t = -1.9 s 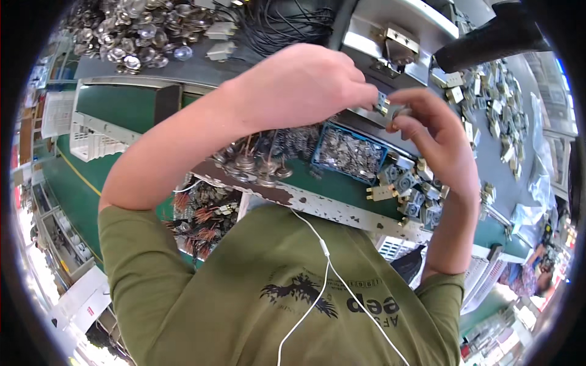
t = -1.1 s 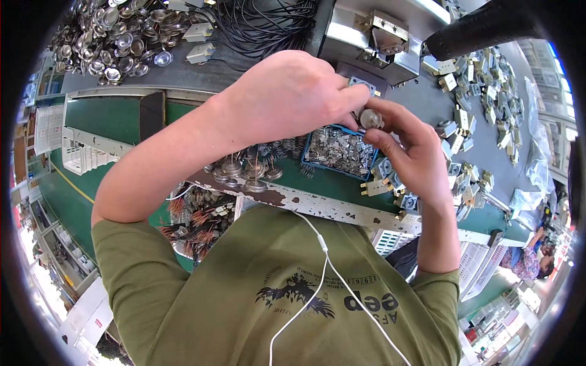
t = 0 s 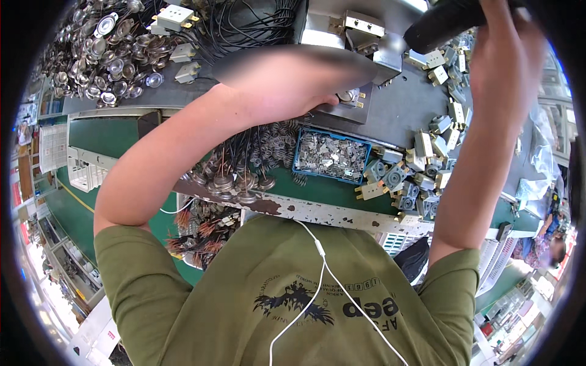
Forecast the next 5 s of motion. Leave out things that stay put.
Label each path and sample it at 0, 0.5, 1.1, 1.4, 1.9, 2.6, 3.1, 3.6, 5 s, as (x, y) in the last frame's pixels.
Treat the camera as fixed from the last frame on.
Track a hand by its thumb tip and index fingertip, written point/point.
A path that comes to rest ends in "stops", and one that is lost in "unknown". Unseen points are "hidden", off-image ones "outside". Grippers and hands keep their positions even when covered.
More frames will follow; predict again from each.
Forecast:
black electric screwdriver: (451, 20) (493, 63) (470, 18) (467, 16) (455, 9) (462, 58) (455, 56) (433, 62) (470, 28)
left hand: (330, 101)/(340, 83) (332, 99)/(338, 84) (327, 99)/(333, 88) (327, 100)/(333, 89) (331, 99)/(334, 87) (334, 100)/(338, 85) (333, 102)/(336, 86) (330, 101)/(330, 86) (340, 162)/(341, 157)

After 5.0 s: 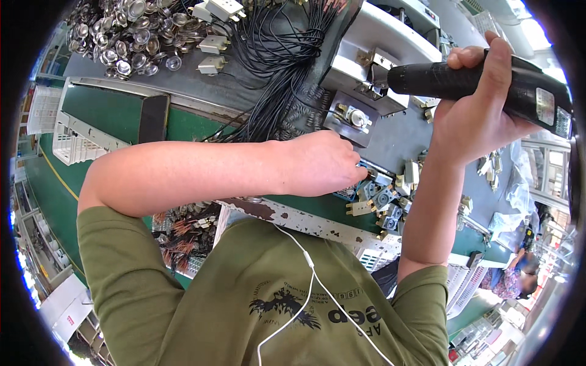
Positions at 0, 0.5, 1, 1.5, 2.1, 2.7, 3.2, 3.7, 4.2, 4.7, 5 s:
black electric screwdriver: (474, 84) (450, 49) (455, 91) (446, 76) (423, 70) (411, 72) outside stops
grey and white thermostat housing: (355, 119) (355, 119) (359, 121) (354, 122) (361, 119) (357, 123) (348, 132) hidden hidden hidden hidden
metal sensor disc with black lead: (357, 117) (357, 117) (357, 118) (352, 118) (359, 115) (355, 119) (343, 127) hidden hidden hidden hidden
grey and white thermostat housing: hidden hidden hidden hidden hidden hidden hidden (432, 150) (389, 122) (354, 118) (353, 115)
left hand: (338, 178)/(338, 174) (331, 169)/(337, 166) (341, 125)/(340, 117) (333, 122)/(337, 117) (339, 118)/(340, 100) (334, 122)/(335, 109) (329, 129)/(350, 122) outside (298, 90)/(298, 88) (304, 94)/(304, 91) (309, 96)/(314, 87)
right hand: (497, 48)/(511, 55) (456, 8)/outside (446, 59)/(488, 33) (409, 38)/(477, 39) (392, 31)/(433, 17) (410, 33)/(432, 13) (503, 134)/(508, 125) (440, 154)/(433, 139) (390, 144)/(396, 137) (360, 134)/(362, 121) (359, 131)/(358, 115)

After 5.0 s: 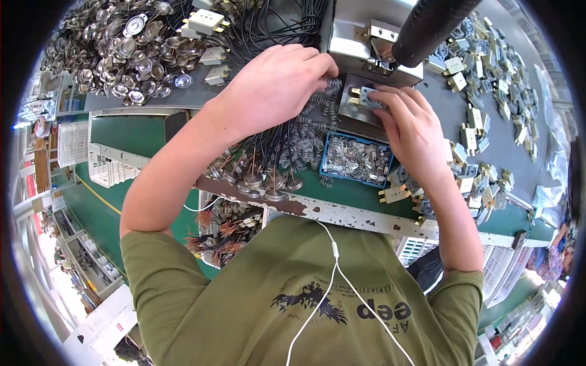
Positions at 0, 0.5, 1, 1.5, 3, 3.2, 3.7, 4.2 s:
small coil springs: (331, 86) (336, 79) (339, 77) (341, 75) (296, 61) (292, 59) (309, 76) (344, 77)
left hand: (319, 85)/(322, 75) (328, 82)/(332, 68) (329, 82)/(333, 72) (330, 80)/(333, 69) (265, 63)/(274, 46) (269, 61)/(277, 43) (288, 75)/(294, 66) (327, 76)/(336, 65)
right hand: (380, 112)/(374, 95) (349, 90)/(349, 64) (345, 84)/(343, 66) (345, 83)/(344, 70) (322, 81)/(323, 67) (324, 82)/(326, 68) (328, 91)/(332, 72) (353, 89)/(344, 74)

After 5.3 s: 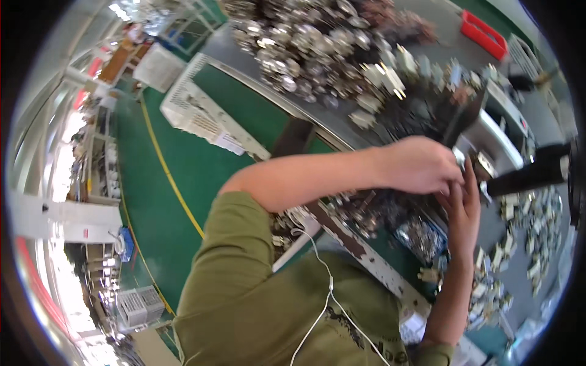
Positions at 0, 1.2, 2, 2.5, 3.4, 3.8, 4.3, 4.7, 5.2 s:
small coil springs: hidden (449, 182) (453, 189) (449, 179) (434, 192) (445, 195) hidden hidden hidden
metal sensor disc with black lead: hidden hidden hidden hidden hidden hidden hidden (435, 232) (463, 228)
left hand: (447, 192)/(455, 183) (440, 169)/(444, 166) (445, 175)/(453, 176) (445, 172)/(450, 171) (421, 182)/(429, 181) (426, 188)/(437, 188) (395, 173)/(394, 170) (385, 180)/(382, 174) (452, 192)/(456, 184)
right hand: (457, 183)/(462, 161) (455, 175)/(442, 182) (461, 173)/(445, 192) (453, 182)/(447, 171) (434, 198)/(434, 188) (450, 184)/(435, 201) (381, 199)/(382, 208) (433, 231)/(427, 213) (454, 227)/(458, 214)

